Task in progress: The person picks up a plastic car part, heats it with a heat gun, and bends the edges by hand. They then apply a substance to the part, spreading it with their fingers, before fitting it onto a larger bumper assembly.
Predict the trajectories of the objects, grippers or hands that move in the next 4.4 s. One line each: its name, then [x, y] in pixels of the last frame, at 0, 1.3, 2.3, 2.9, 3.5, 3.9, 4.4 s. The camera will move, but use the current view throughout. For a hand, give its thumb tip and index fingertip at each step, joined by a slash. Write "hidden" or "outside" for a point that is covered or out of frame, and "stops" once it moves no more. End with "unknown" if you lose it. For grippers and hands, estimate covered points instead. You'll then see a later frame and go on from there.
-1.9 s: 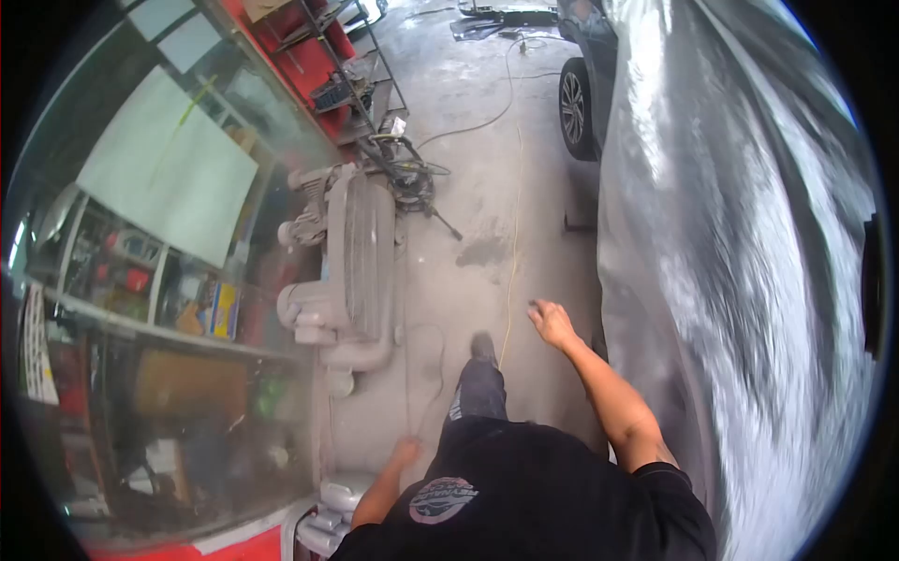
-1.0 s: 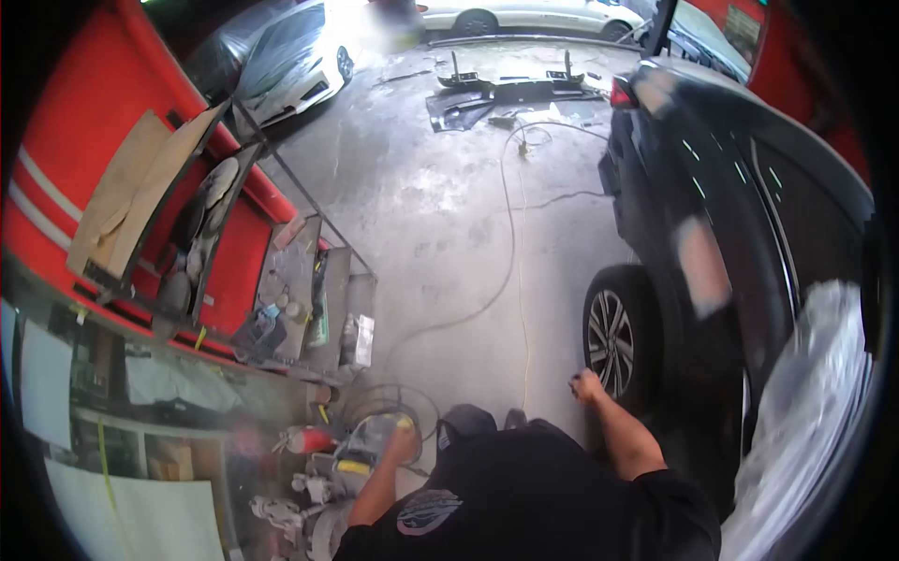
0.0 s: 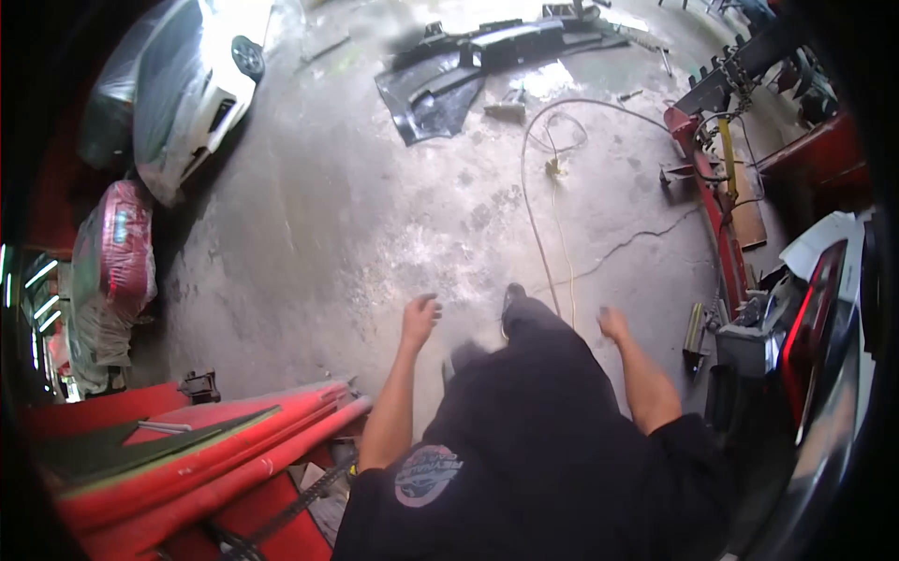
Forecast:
long dark plastic trim panel: [517, 35] [517, 35] [514, 27] [530, 76] [523, 91] stops
left hand: [432, 299]/[434, 292] [464, 86]/[467, 89] [484, 24]/[483, 26] [480, 58]/[483, 60] [476, 69]/[479, 73] stops
right hand: [595, 313]/[600, 306] [475, 61]/[474, 59] [514, 66]/[519, 66] [517, 50]/[518, 57] [517, 72]/[513, 70] [517, 84]/[514, 81] [511, 97]/[512, 97]

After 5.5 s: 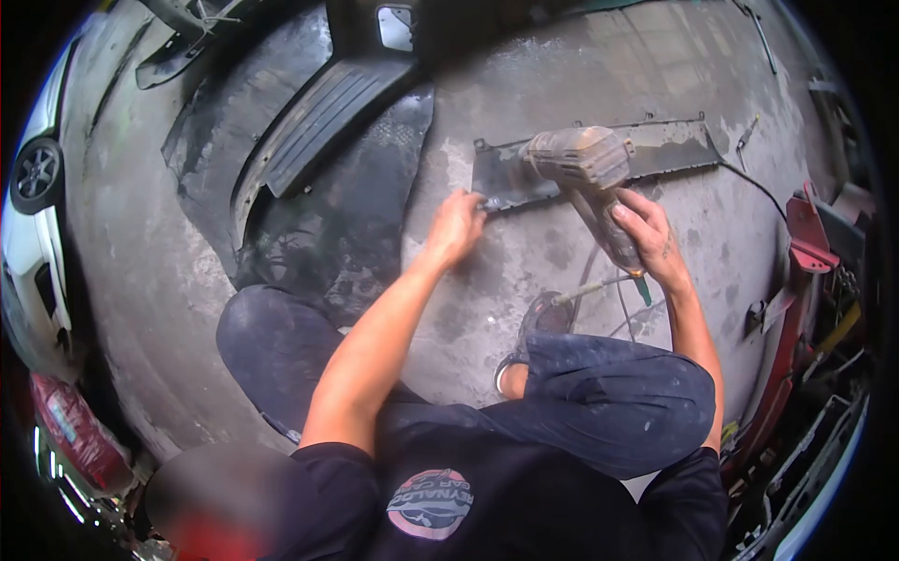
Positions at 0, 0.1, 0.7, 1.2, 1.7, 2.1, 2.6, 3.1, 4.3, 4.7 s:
dusty corded heat gun: [587, 171] [592, 170] [542, 197] [560, 184] [565, 180] [549, 189] [565, 176] [562, 173] [547, 183] [594, 161]
left hand: [485, 214]/[485, 200] [472, 203]/[468, 189] [408, 104]/[408, 103] [416, 183]/[411, 161] [425, 216]/[422, 181] [432, 232]/[433, 195] [444, 259]/[434, 235] [443, 267]/[419, 254] [456, 285]/[435, 271] [462, 288]/[438, 276]
right hand: [618, 206]/[602, 193] [618, 205]/[603, 192] [581, 227]/[567, 209] [593, 224]/[581, 204] [592, 216]/[583, 195] [583, 223]/[575, 200] [588, 210]/[577, 194] [581, 207]/[570, 193] [570, 220]/[559, 201] [603, 199]/[594, 187]

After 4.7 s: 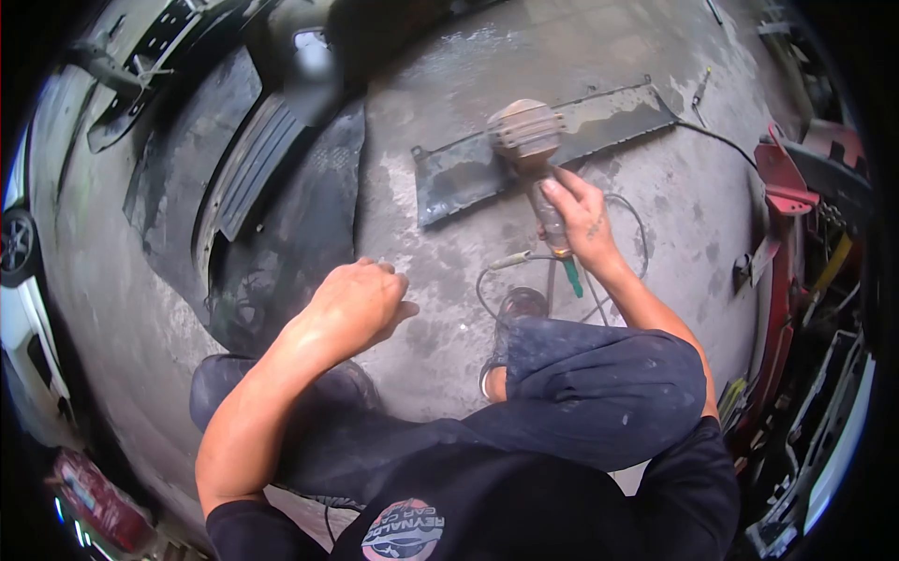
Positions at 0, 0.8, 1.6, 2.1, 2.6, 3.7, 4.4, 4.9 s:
dusty corded heat gun: [530, 144] [555, 135] [493, 158] [492, 157] [482, 167] [510, 150] [512, 152] [532, 138]
left hand: [410, 304]/[384, 296] [417, 312]/[389, 305] [422, 314]/[397, 304] [425, 323]/[398, 314] [430, 334]/[405, 322] [431, 326]/[415, 317] [432, 324]/[414, 308] [433, 323]/[413, 308]
right hand: [544, 183]/[537, 172] [574, 164]/[560, 170] [525, 191]/[508, 188] [520, 190]/[505, 179] [515, 200]/[499, 191] [535, 178]/[522, 174] [538, 182]/[525, 178] [554, 169]/[540, 170]

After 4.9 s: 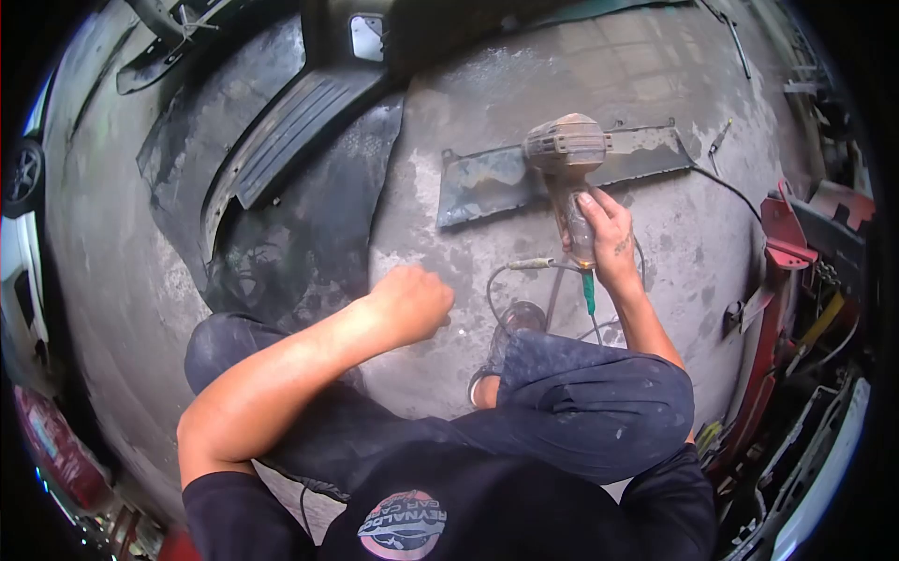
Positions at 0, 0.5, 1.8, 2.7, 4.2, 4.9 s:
dusty corded heat gun: [566, 160] [539, 166] [532, 187] [536, 205] [547, 207] [532, 211]
left hand: [442, 320]/[425, 303] [442, 322]/[427, 304] [453, 265]/[460, 213] [449, 255]/[460, 216] [441, 267]/[454, 234] [446, 279]/[459, 246]
right hand: [582, 192]/[567, 191] [560, 202]/[546, 204] [556, 227]/[542, 209] [560, 244]/[547, 233] [565, 247]/[554, 236] [562, 253]/[553, 230]

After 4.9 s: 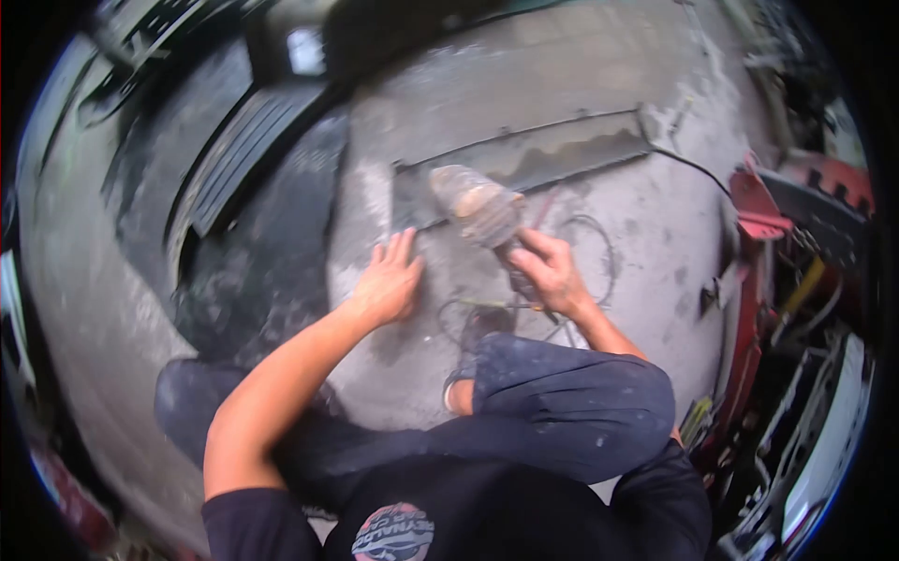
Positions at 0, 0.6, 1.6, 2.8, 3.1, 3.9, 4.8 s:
dusty corded heat gun: [480, 210] [478, 214] [475, 207] [471, 218] [491, 217] [490, 206] [540, 188]
right hand: [514, 250]/[505, 227] [522, 252]/[508, 235] [507, 245]/[494, 231] [503, 258]/[492, 244] [518, 260]/[509, 254] [514, 250]/[503, 230] [555, 234]/[541, 224]

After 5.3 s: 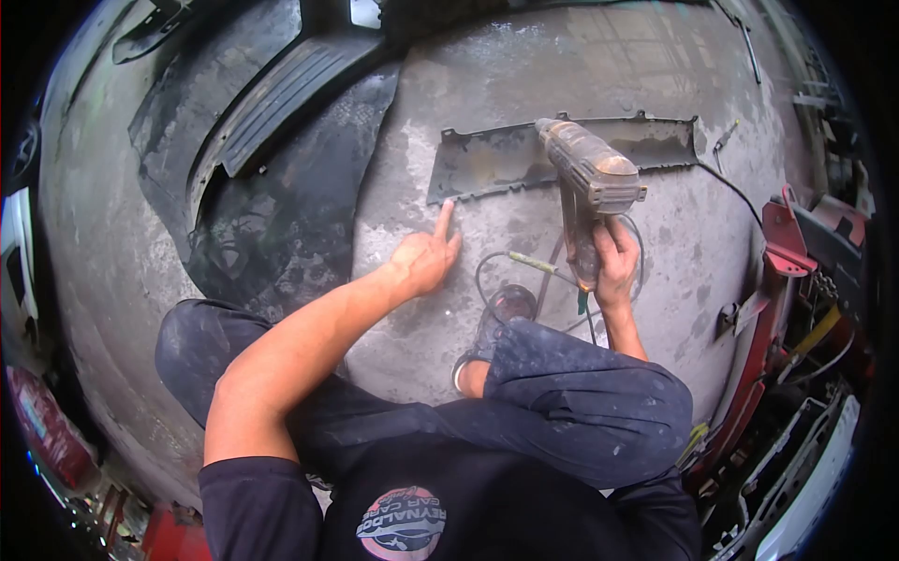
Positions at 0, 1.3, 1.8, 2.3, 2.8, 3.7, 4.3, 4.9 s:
dusty corded heat gun: [593, 174] [531, 207] [516, 201] [584, 181] [539, 204] [523, 215] [603, 204] [668, 248]
right hand: [599, 225]/[582, 219] [556, 253]/[547, 236] [553, 248]/[545, 239] [593, 229]/[582, 219] [559, 251]/[552, 241] [558, 264]/[553, 233] [608, 266]/[624, 232] [655, 269]/[673, 254]

